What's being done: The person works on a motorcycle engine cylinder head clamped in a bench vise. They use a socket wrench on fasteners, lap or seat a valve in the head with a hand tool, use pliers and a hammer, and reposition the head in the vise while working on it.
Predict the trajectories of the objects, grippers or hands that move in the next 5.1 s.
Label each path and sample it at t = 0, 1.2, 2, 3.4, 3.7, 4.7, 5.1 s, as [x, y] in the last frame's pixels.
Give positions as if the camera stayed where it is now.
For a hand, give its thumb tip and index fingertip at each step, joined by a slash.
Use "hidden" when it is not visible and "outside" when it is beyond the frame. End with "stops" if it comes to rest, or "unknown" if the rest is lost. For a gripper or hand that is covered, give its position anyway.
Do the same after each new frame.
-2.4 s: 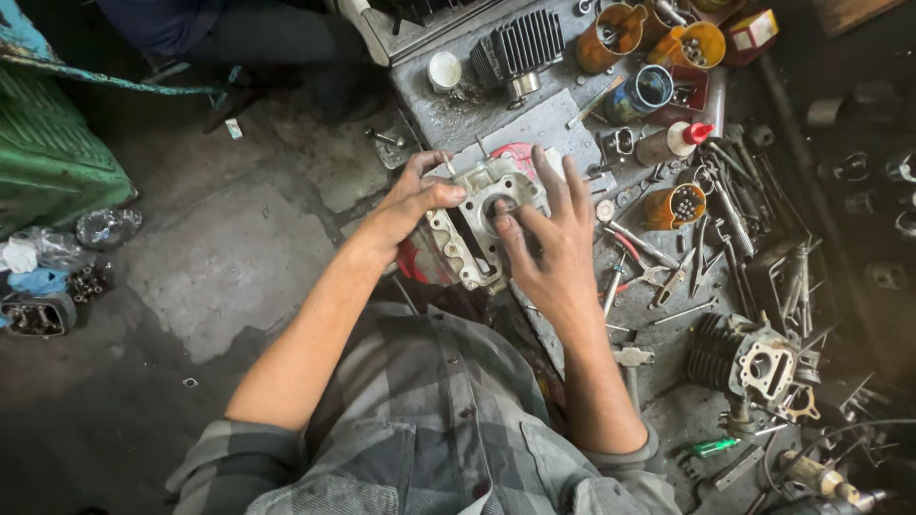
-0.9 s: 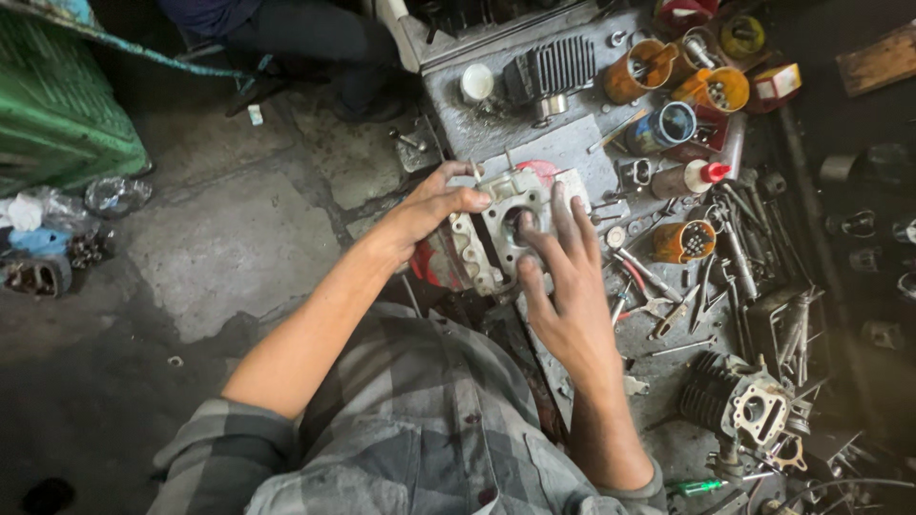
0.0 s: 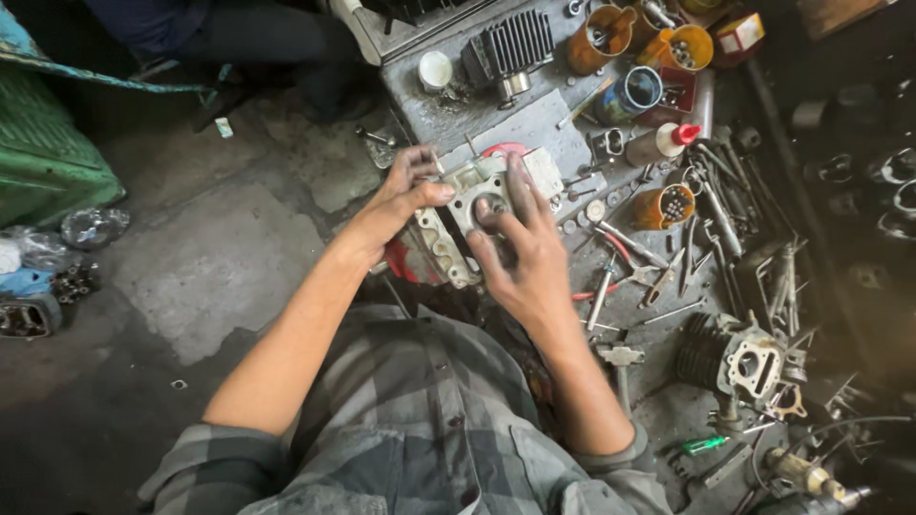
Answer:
steel T-handle valve seat tool: [600, 296] [600, 296] [600, 296] [530, 335] [504, 328] [461, 352] [472, 368]
red-handled pliers: [628, 270] [628, 270] [628, 270] [698, 293] [685, 319] [796, 396] [651, 377]
small blue cutter head: hidden hidden hidden [519, 316] [492, 307] [468, 324] [483, 334]
left hand: [444, 191]/[440, 157] [441, 195]/[448, 171] [319, 316]/[311, 323] [501, 345]/[501, 332] [476, 340]/[476, 325] [442, 348]/[447, 337] [461, 363]/[464, 341]
right hand: [486, 243]/[494, 222] [592, 152]/[591, 142] [614, 276]/[629, 282] [623, 303]/[638, 296] [609, 339]/[614, 344] [739, 367]/[697, 323] [596, 356]/[602, 334]

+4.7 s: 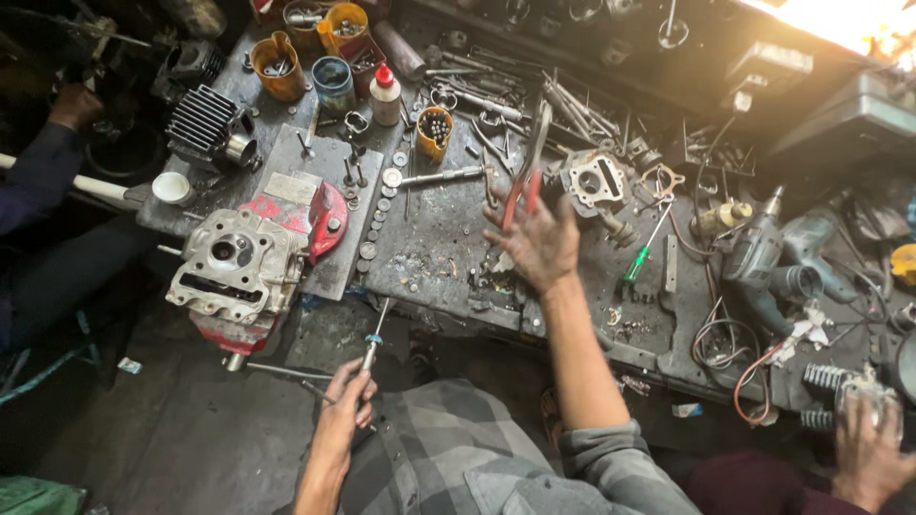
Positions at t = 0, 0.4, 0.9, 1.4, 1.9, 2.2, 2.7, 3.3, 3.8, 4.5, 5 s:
steel T-handle valve seat tool: [366, 365] [365, 368] [374, 350] [390, 355] [395, 355] [401, 356] [399, 371] [389, 384] [359, 427] [356, 436] [358, 417]
red-handled pliers: [527, 179] [481, 253] [420, 358] [430, 363] [435, 366] [441, 367] [435, 384] [468, 256] stops
small blue cutter head: [374, 339] [373, 336] [381, 330] [397, 336] [401, 339] [408, 341] [405, 342] [408, 367] [387, 419] [388, 430] [391, 409]
left hand: [365, 375]/[369, 363] [373, 372]/[365, 354] [376, 361]/[367, 336] [388, 368]/[384, 343] [392, 371]/[387, 346] [399, 371]/[395, 346] [380, 367]/[412, 371] [362, 383]/[376, 381] [312, 408]/[335, 423] [308, 412]/[334, 428] [311, 398]/[337, 410]
right hand: [552, 192]/[513, 189] [479, 275]/[476, 256] [464, 410]/[423, 365] [472, 422]/[426, 366] [468, 419]/[442, 383] [469, 429]/[437, 374] [458, 447]/[424, 397] [465, 294]/[446, 281] [389, 438]/[391, 393] [393, 438]/[385, 426] [398, 427]/[395, 401]

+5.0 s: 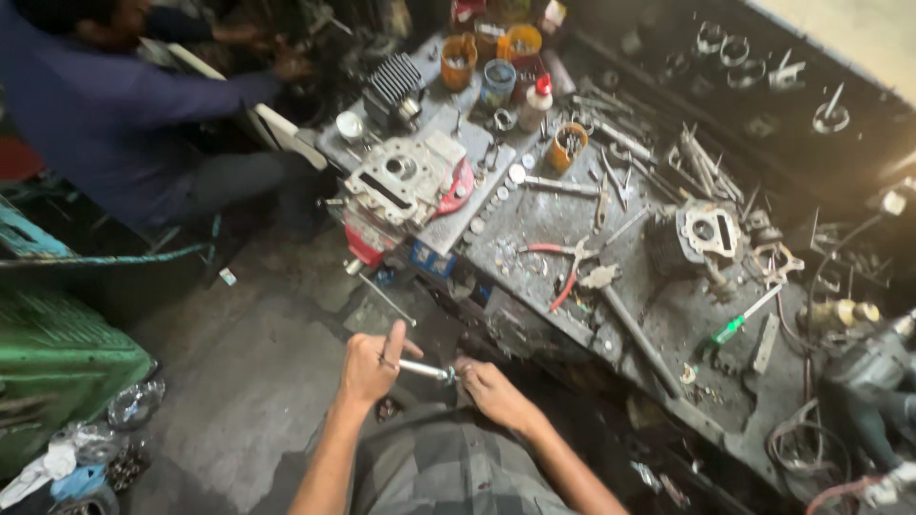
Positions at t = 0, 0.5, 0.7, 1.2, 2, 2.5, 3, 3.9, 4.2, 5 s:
steel T-handle valve seat tool: [421, 369] [395, 373] [385, 383] [352, 426] [376, 419] [410, 409] [427, 382] [447, 365] [445, 363] [457, 326]
small blue cutter head: [451, 375] [429, 378] [419, 384] [392, 422] [461, 433] [505, 380] [485, 381] [474, 364] [470, 357] [488, 315]
left hand: [402, 325]/[414, 348] [370, 331]/[388, 354] [350, 346]/[374, 368] [313, 391]/[342, 411] [357, 378]/[373, 401] [418, 417]/[421, 391] [431, 395]/[435, 375] [434, 364]/[437, 374] [429, 367]/[435, 370] [456, 332]/[456, 322]
right hand: [451, 394]/[457, 369] [430, 380]/[431, 376] [422, 405]/[423, 381] [396, 436]/[399, 418] [458, 432]/[454, 428] [524, 381]/[498, 375] [483, 390]/[483, 367] [495, 376]/[478, 361] [478, 359]/[473, 351] [497, 282]/[508, 324]

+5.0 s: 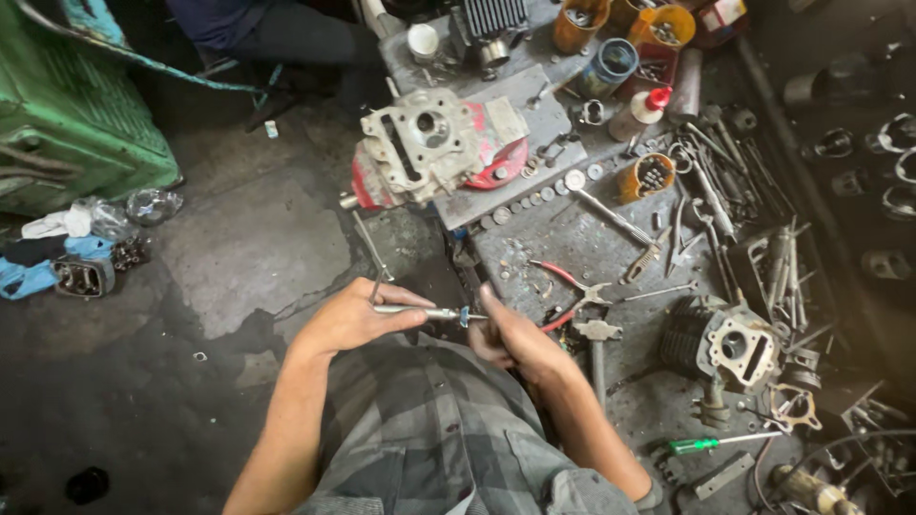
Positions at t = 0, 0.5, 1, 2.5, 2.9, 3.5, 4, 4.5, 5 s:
steel T-handle valve seat tool: [426, 312] [442, 307] [404, 275] [368, 268] [383, 301] [495, 191] [471, 196] [464, 197] [451, 180]
small blue cutter head: [464, 316] [475, 312] [448, 283] [413, 271] [427, 300] [516, 142] [453, 170] [456, 176] [443, 156]
left hand: [420, 320]/[428, 308] [428, 295]/[438, 298] [377, 232]/[408, 264] [336, 229]/[373, 257] [348, 263]/[386, 286] [414, 277]/[413, 226] [388, 153]/[406, 122] [404, 174]/[424, 135] [404, 147]/[405, 111]
right hand: [491, 289]/[478, 335] [501, 287]/[493, 333] [475, 260]/[463, 303] [441, 240]/[429, 291] [450, 273]/[440, 315] [455, 238]/[488, 157] [484, 238]/[473, 168] [479, 221]/[447, 205] [475, 202]/[454, 164]

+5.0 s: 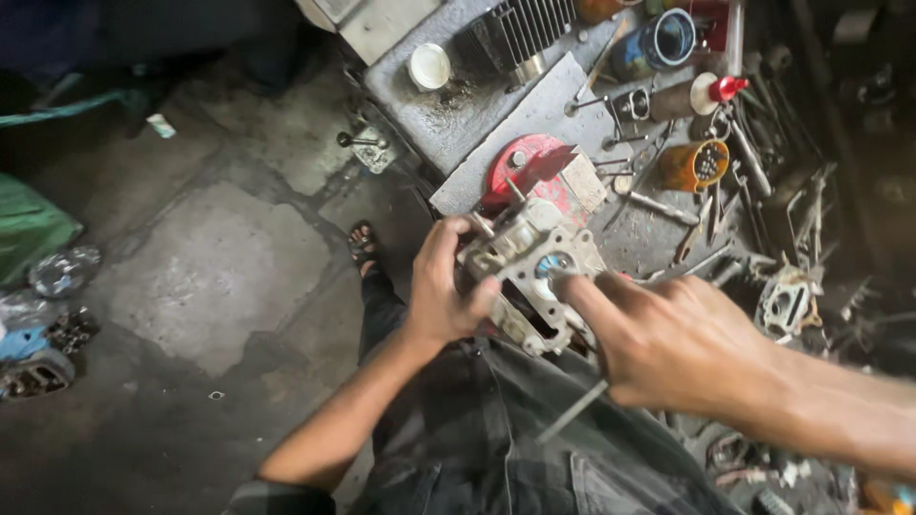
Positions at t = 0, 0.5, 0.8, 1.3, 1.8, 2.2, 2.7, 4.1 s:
steel T-handle valve seat tool: [575, 303] [572, 323] [584, 346] [632, 307] [644, 316] [591, 331] [631, 316] [627, 314]
left hand: [506, 275]/[482, 217] [533, 389]/[524, 391] [583, 471]/[574, 421] [805, 180]/[767, 165] [662, 318]/[608, 305] [600, 487]/[580, 436] [795, 269]/[762, 232] [871, 290]/[770, 257]
right hand: [623, 336]/[570, 279] [613, 297]/[596, 267] [632, 314]/[601, 266] [616, 330]/[599, 302] [741, 318]/[742, 220] [643, 336]/[611, 282] [627, 328]/[596, 324] [699, 335]/[644, 283]

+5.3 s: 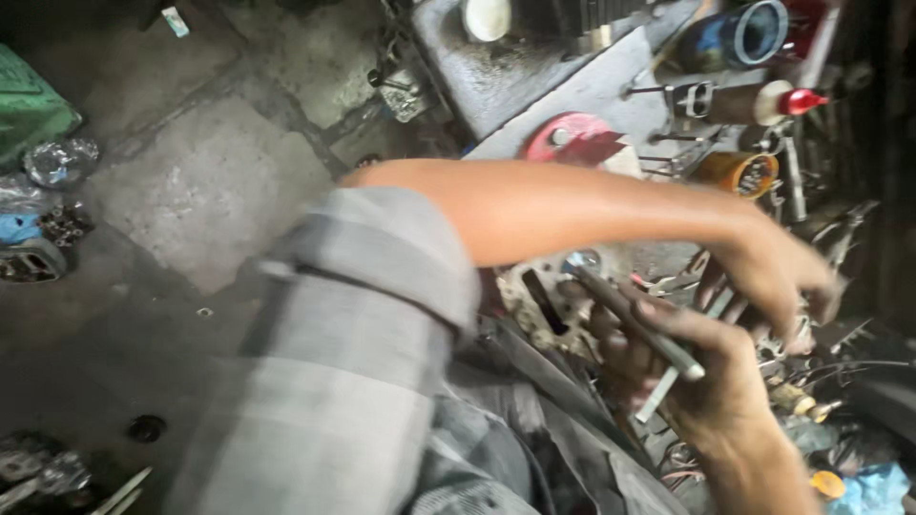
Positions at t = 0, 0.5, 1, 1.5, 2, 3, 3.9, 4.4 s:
steel T-handle valve seat tool: [640, 323] [620, 318] [633, 321] [644, 323] [610, 313] [629, 315] [624, 313] [607, 315]
left hand: [840, 314]/[882, 293] [584, 422]/[555, 371] [801, 315]/[799, 279] [763, 302]/[674, 282] [602, 469]/[598, 434] [580, 401]/[533, 337] [869, 260]/[798, 261] [605, 476]/[602, 425]
right hand: [665, 320]/[606, 316] [641, 348]/[645, 305] [654, 350]/[645, 331] [767, 345]/[787, 271] [628, 359]/[621, 288] [640, 351]/[639, 287] [712, 345]/[670, 278] [619, 342]/[615, 278]

